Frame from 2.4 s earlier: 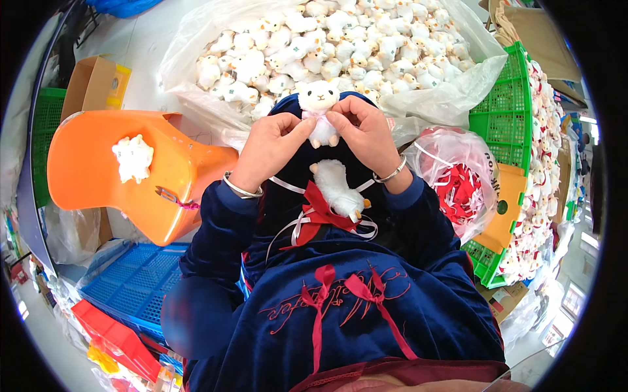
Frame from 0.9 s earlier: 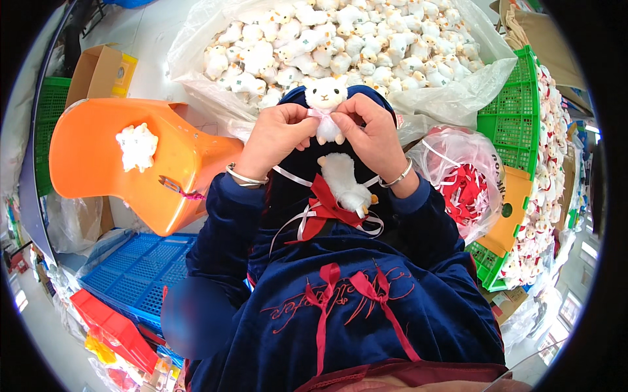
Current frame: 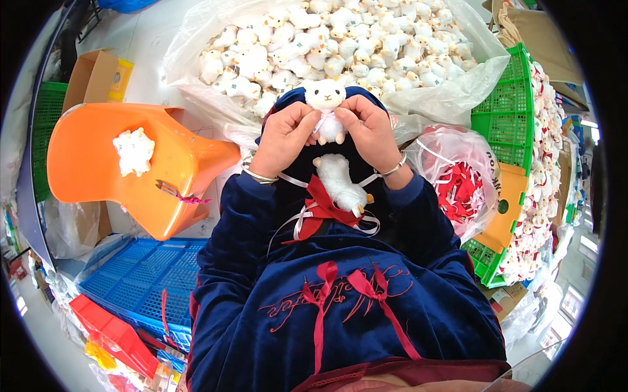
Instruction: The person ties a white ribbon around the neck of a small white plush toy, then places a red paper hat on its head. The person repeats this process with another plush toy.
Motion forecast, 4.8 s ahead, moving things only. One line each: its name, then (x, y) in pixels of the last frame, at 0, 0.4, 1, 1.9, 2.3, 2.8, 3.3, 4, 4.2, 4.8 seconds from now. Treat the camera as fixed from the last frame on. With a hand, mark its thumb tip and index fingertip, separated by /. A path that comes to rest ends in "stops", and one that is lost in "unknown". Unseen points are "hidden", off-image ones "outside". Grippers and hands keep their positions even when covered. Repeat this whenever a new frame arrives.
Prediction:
white plush lamb with red cape and bow: (327, 111) (325, 111) (332, 113) (528, 144) hidden hidden hidden hidden hidden hidden
red cape with white ribbon ties: (322, 198) (322, 198) (322, 198) (322, 198) (322, 198) (324, 201) (327, 204) (318, 145) (316, 134) (332, 141)
left hand: (316, 114)/(316, 125) (327, 116)/(321, 110) (330, 125)/(321, 107) (315, 121)/(323, 100) (306, 121)/(315, 118) (283, 157)/(287, 154) (316, 204)/(313, 201) (307, 129)/(318, 131) (298, 122)/(310, 120) (297, 129)/(304, 127)
right hand: (337, 113)/(336, 116) (336, 113)/(334, 115) (353, 114)/(348, 123) (525, 153)/(519, 133) (397, 145)/(390, 138) (380, 176)/(379, 167) (358, 202)/(356, 176) (344, 169)/(354, 160) (358, 149)/(366, 150) (348, 148)/(351, 130)

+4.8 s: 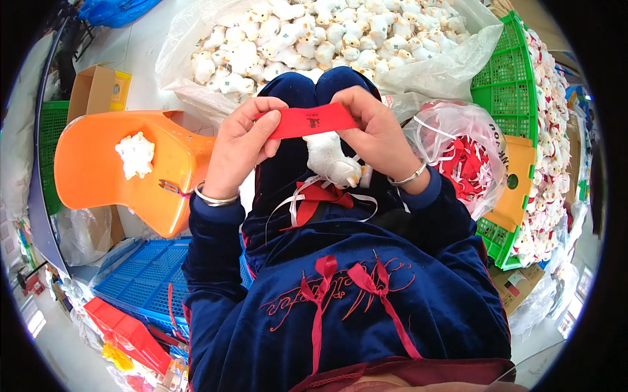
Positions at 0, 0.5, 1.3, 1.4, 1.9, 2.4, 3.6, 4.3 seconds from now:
small white plush lamb: (332, 161) (332, 161) (328, 154) (328, 151) (339, 151) (309, 121) (313, 107) (309, 111)
red cape with white ribbon ties: (312, 121) (330, 119) (259, 104) (267, 107) (341, 135) (333, 117) (336, 107) (333, 109)
left hand: (275, 112)/(283, 110) (326, 134)/(321, 123) (254, 81)/(254, 81) (264, 84)/(255, 83) (330, 156)/(335, 145) (308, 129)/(309, 112) (312, 105)/(298, 115) (298, 125)/(294, 124)
right hand: (331, 125)/(331, 107) (339, 122)/(342, 116) (342, 182)/(343, 161) (344, 179)/(346, 164) (356, 165)/(359, 160) (370, 122)/(372, 118) (323, 115)/(328, 106) (320, 126)/(330, 105)

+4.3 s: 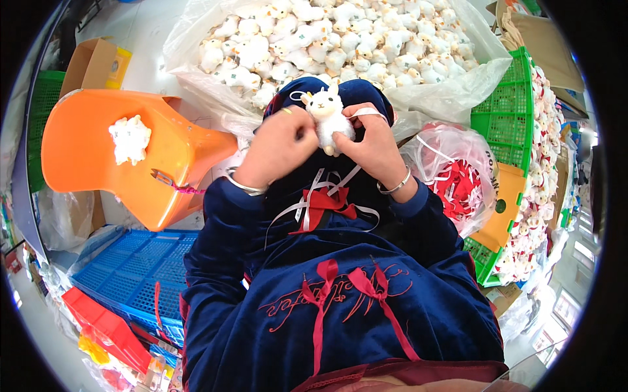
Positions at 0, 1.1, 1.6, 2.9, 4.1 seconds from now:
small white plush lamb: (329, 120) (332, 119) (332, 119) (335, 120) (342, 118)
left hand: (314, 132)/(309, 131) (332, 129)/(309, 121) (323, 127)/(316, 125) (330, 111)/(327, 113) (342, 114)/(342, 105)
right hand: (335, 135)/(346, 116) (342, 123)/(349, 121) (343, 123)/(349, 119) (341, 119)/(338, 115) (354, 93)/(354, 97)

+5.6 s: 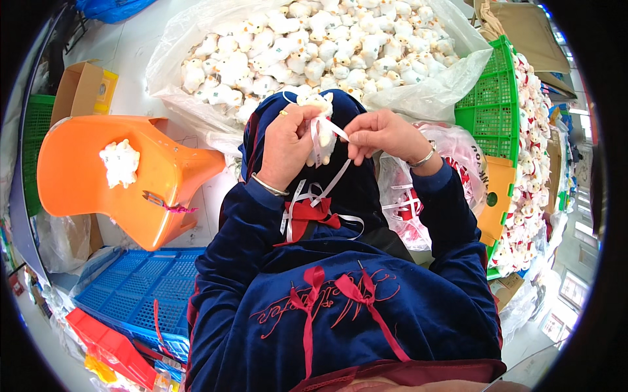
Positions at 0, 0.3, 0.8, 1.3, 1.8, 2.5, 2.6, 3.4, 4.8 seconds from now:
red cape with white ribbon ties: hidden hidden hidden (329, 127) (308, 136) (309, 134) (309, 134) (314, 132) hidden
left hand: (315, 124)/(316, 112) (319, 124)/(320, 115) (322, 126)/(324, 119) (315, 133)/(317, 124) (299, 134)/(303, 128) (312, 141)/(314, 142) (315, 140)/(316, 140) (321, 134)/(321, 130) unknown
right hand: (351, 138)/(342, 141) (344, 127)/(340, 131) (319, 123)/(322, 114) (337, 105)/(333, 110) (323, 125)/(331, 123) (318, 138)/(321, 132) (320, 136)/(323, 131) (329, 126)/(323, 130) (337, 132)/(338, 144)

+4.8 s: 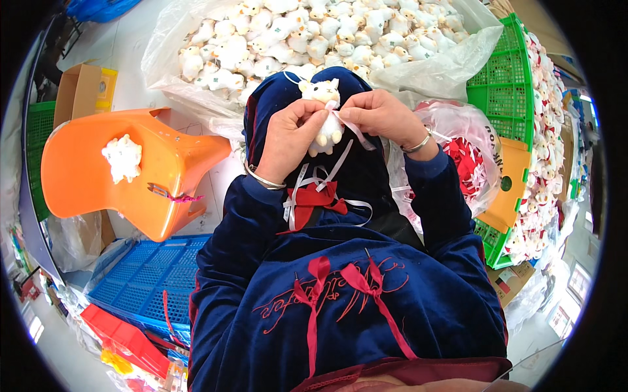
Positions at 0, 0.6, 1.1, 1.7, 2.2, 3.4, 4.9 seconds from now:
right hand: (341, 112)/(343, 125) (336, 118)/(331, 110) (336, 116)/(327, 111) (342, 110)/(335, 110) (344, 124)/(335, 114) (328, 102)/(329, 104) (330, 113)/(331, 109)

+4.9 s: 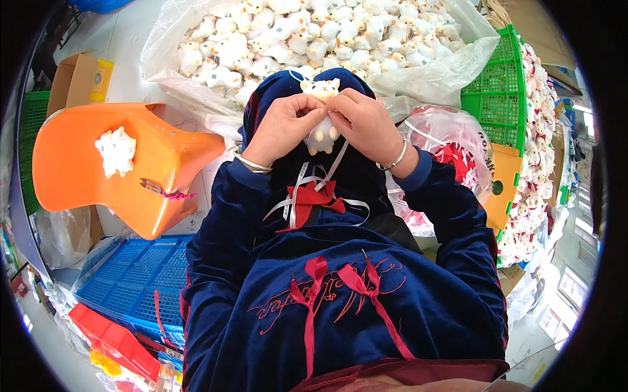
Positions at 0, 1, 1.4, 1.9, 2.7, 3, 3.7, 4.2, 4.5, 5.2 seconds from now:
small white plush lamb: (321, 117) (325, 117) (324, 117) (323, 117) (322, 130) (323, 132) (321, 126) (321, 121) (319, 122) (332, 108)
red cape with white ribbon ties: hidden hidden (336, 117) (339, 122) (325, 147) (325, 148) (326, 143) (327, 138) (324, 138) (322, 123)
left hand: (324, 110)/(325, 114) (325, 115)/(324, 117) (314, 113)/(315, 117) (324, 118)/(313, 121) (317, 145)/(312, 150) (317, 146)/(314, 147) (320, 140)/(319, 142) (319, 133)/(318, 137) (312, 132)/(310, 138) (325, 152)/(312, 117)
right hand: (332, 113)/(334, 109) (335, 118)/(336, 113) (344, 117)/(345, 109) (360, 100)/(351, 100) (340, 146)/(341, 144) (342, 141)/(344, 146) (337, 134)/(337, 137) (336, 127)/(334, 135) (336, 124)/(336, 135) (325, 136)/(344, 106)

